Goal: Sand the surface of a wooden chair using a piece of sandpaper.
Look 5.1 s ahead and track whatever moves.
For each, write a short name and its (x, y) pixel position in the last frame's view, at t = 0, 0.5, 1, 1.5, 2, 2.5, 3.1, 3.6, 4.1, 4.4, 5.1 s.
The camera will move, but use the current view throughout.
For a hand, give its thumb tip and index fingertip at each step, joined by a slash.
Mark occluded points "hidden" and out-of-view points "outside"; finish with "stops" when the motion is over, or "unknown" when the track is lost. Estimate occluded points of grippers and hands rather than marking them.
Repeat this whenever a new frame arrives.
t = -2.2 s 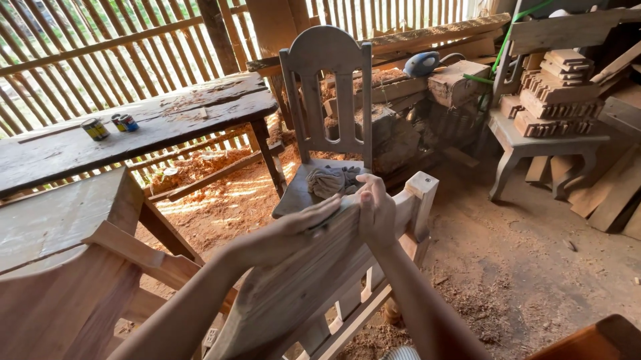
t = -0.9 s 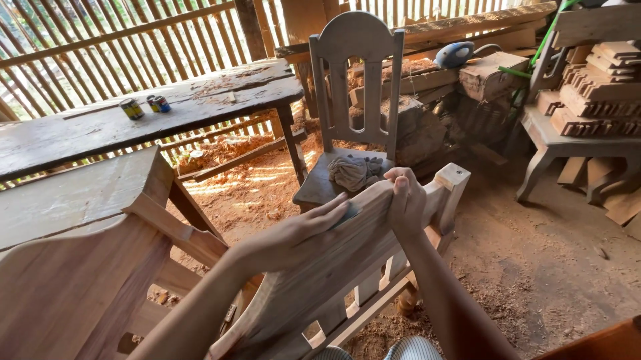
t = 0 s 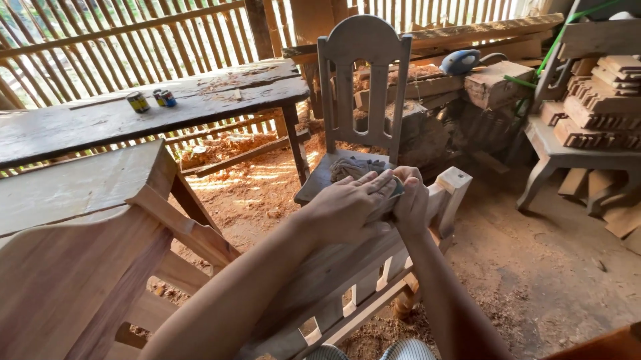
folded dark sandpaper: (396, 189) (357, 208) (331, 224) (388, 189) (286, 249) (300, 233) (292, 234) (281, 241) (282, 256) (305, 227) (346, 209)
left hand: (387, 232)/(392, 176) (344, 240)/(352, 199) (298, 253)/(324, 219) (364, 209)/(382, 179) (279, 279)/(282, 252) (296, 255)/(303, 234) (280, 264)/(284, 235) (279, 266)/(274, 241) (282, 288)/(280, 263) (315, 259)/(311, 232) (353, 253)/(347, 216)

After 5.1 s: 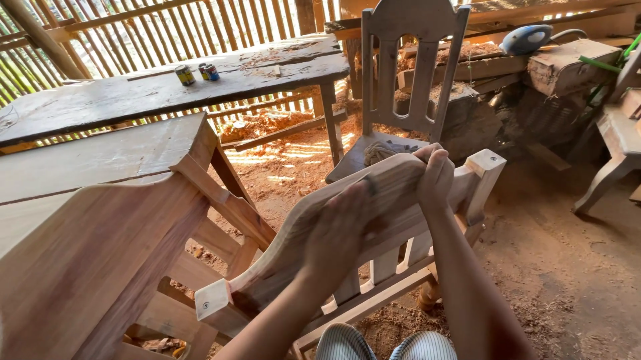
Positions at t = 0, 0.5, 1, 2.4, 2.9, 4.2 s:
folded dark sandpaper: (367, 186) (424, 161) (381, 187) (303, 266) (312, 261) (286, 250)
slatted wooden chair back frame: (366, 243) (364, 241) (368, 237) (362, 255) (356, 255) (362, 253)
left hand: (371, 230)/(366, 192) (410, 211)/(418, 173) (374, 225)/(381, 193) (332, 287)/(309, 265) (322, 291)/(317, 263) (321, 275)/(288, 255)
right hand: (444, 150)/(416, 159) (447, 151)/(419, 157) (449, 158)/(418, 156) (440, 159)/(413, 159) (430, 161)/(410, 160) (434, 163)/(416, 162)

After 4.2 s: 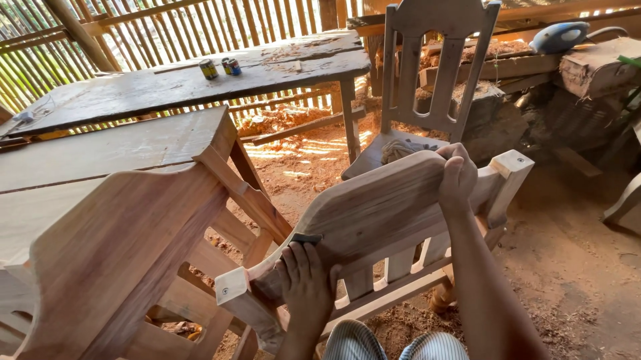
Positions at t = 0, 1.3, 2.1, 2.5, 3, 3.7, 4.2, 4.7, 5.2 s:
folded dark sandpaper: (306, 239) (348, 228) (399, 192) (353, 223) (349, 223) (364, 241) (389, 233) (410, 227) (394, 235)
left hand: (339, 265)/(308, 243) (374, 258)/(350, 231) (398, 233)/(400, 199) (360, 263)/(359, 231) (349, 262)/(348, 230) (352, 281)/(367, 251) (434, 246)/(451, 215) (402, 261)/(416, 232) (377, 272)/(394, 244)
right hand: (459, 158)/(439, 156) (466, 171)/(444, 160) (467, 173)/(444, 161) (473, 174)/(448, 161) (474, 174)/(448, 160) (498, 174)/(453, 163) (478, 152)/(436, 168) (470, 154)/(432, 168) (467, 149)/(440, 159)

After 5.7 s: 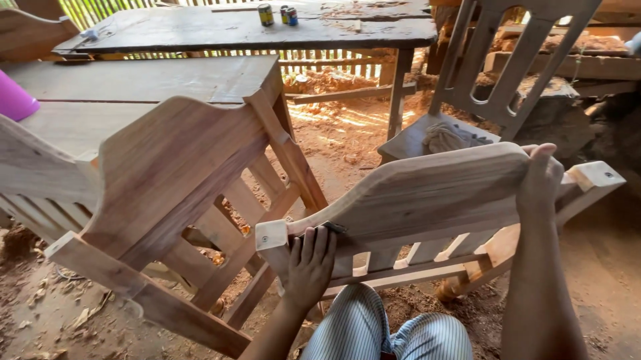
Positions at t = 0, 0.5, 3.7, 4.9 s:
folded dark sandpaper: (333, 228) (335, 239) (306, 280) (175, 281)
slatted wooden chair back frame: (426, 230) (435, 229) (401, 259) (286, 231)
left hand: (328, 257)/(331, 233) (326, 252)/(321, 239) (312, 285)/(316, 281) (183, 272)/(191, 257)
right hand: (552, 147)/(513, 158) (555, 156)/(519, 161) (482, 200)/(452, 205) (333, 119)/(322, 125)

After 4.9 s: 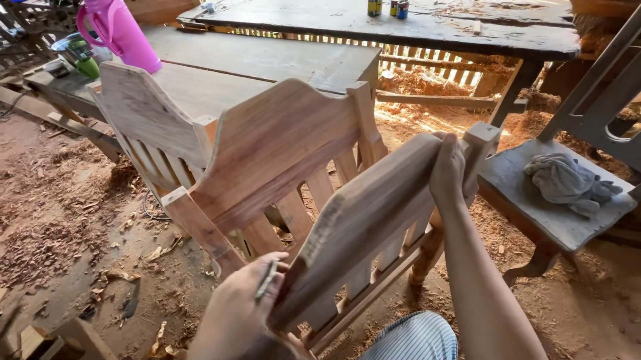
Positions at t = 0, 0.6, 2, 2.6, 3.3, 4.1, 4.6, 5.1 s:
folded dark sandpaper: (266, 281) (273, 246) (276, 222) (352, 237) (384, 228) (368, 184) (364, 174) (382, 190)
slatted wooden chair back frame: (366, 245) (350, 228) (298, 196) stops
left hand: (277, 274)/(282, 258) (283, 246)/(268, 233) (283, 212)/(281, 197) (363, 242)/(363, 235) (263, 117)/(238, 107) (255, 124)/(244, 115) (252, 138)/(240, 138) (256, 136)/(244, 135)
right hand: (458, 138)/(433, 140) (480, 232)/(480, 216) (529, 346)/(541, 343) (344, 259)/(356, 231) (380, 235)/(387, 223) (353, 181)/(363, 181) (354, 179)/(362, 178) (373, 184)/(383, 192)

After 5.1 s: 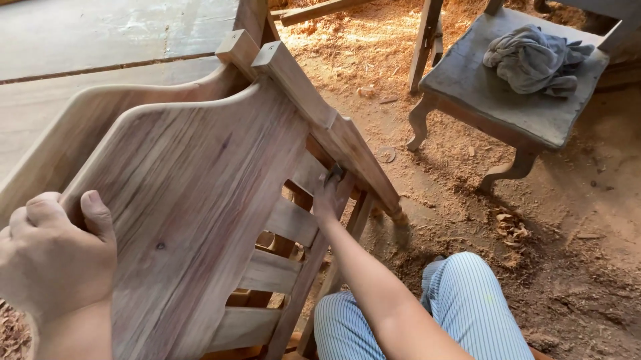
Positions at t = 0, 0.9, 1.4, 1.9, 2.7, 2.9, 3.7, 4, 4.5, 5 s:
folded dark sandpaper: (335, 175) (329, 187) (327, 193) (328, 192) (329, 193) (320, 183) (329, 189) (329, 189) (355, 190) (400, 221)
left hand: (80, 221)/(55, 228) (80, 220)/(56, 229) (80, 219)/(57, 228) (83, 218)/(57, 228) (92, 200)/(60, 220) (83, 204)/(53, 221) (88, 211)/(56, 225) (88, 212)/(64, 223) (238, 254)/(241, 242) (291, 246)/(269, 244)
right hand: (321, 175)/(336, 173) (314, 201)/(334, 192) (315, 205)/(332, 193) (310, 210)/(331, 193) (307, 217)/(326, 193) (302, 192)/(324, 185) (308, 206)/(330, 189) (312, 198)/(332, 189) (364, 200)/(360, 192) (411, 226)/(407, 224)

